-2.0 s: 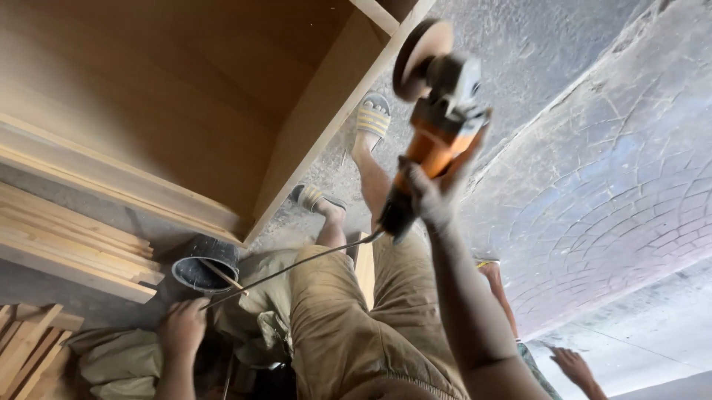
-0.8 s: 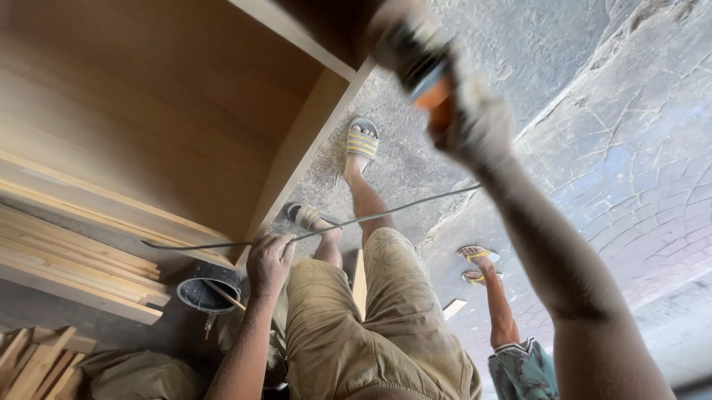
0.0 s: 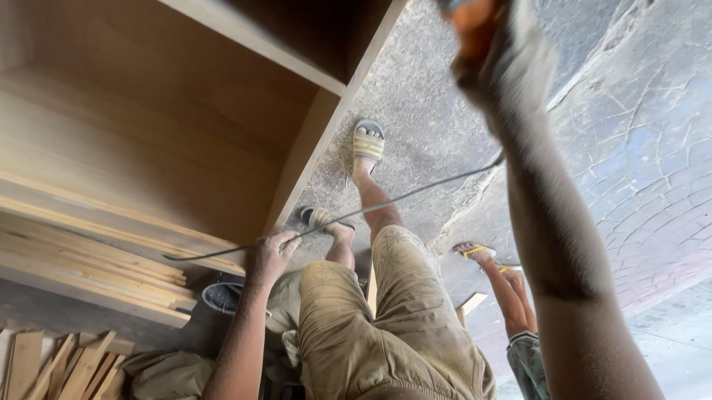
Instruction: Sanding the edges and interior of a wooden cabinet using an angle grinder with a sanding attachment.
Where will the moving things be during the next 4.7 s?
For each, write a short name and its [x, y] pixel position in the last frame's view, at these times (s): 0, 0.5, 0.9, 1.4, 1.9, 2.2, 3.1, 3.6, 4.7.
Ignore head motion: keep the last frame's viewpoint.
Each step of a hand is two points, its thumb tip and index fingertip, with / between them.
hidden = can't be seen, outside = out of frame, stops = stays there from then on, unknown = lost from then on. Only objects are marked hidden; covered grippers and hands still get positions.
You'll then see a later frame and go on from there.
orange angle grinder with sanding disc: [473, 20] [501, 13] [422, 80] [360, 186] [382, 164] [312, 249] [320, 276] [329, 366] [559, 261]
grey power cord: [328, 223] [331, 223] [327, 246] [314, 280] [319, 276] [291, 291] [252, 313] [193, 361] [240, 347]
left hand: [298, 238]/[297, 233] [300, 242]/[298, 235] [292, 262]/[291, 257] [281, 296]/[278, 290] [285, 293]/[286, 288] [266, 301]/[267, 298] [224, 326]/[221, 322] [128, 380]/[123, 375] outside/[132, 392]
right hand: [482, 49]/outside [492, 30]/outside [435, 110]/[449, 25] [378, 195]/[360, 160] [394, 180]/[391, 142] [334, 259]/[305, 231] [309, 288]/[335, 256] [295, 371]/[324, 333] [534, 277]/[553, 246]

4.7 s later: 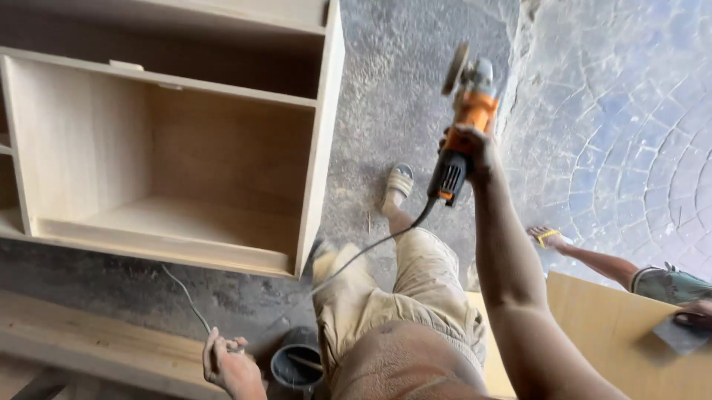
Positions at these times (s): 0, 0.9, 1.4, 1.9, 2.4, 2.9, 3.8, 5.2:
orange angle grinder with sanding disc: [471, 120] [390, 42] [370, 60] [367, 64] [367, 65] [375, 49] [380, 51] [367, 66]
grey power cord: [295, 302] [322, 206] [325, 180] [327, 176] stops
left hand: [221, 345]/[219, 334] [292, 219]/[285, 212] [294, 201]/[292, 197] [300, 193]/[300, 190] stops
right hand: [457, 133]/[468, 118] [387, 47]/[386, 21] [368, 62]/[368, 54] [363, 66]/[356, 47] [366, 67]/[363, 67] [373, 54]/[368, 36] [377, 62]/[376, 25] [366, 68]/[363, 69]

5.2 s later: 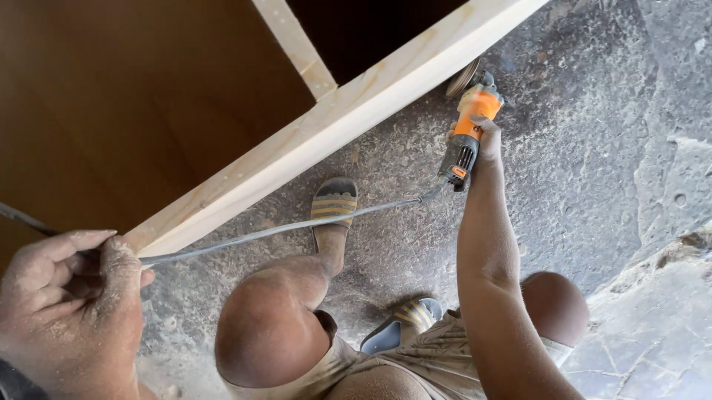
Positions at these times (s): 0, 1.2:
orange angle grinder with sanding disc: [473, 120] [545, 132]
left hand: [114, 230]/[103, 228] [117, 232]/[121, 228]
right hand: [471, 120]/[463, 117] [530, 141]/[551, 104]

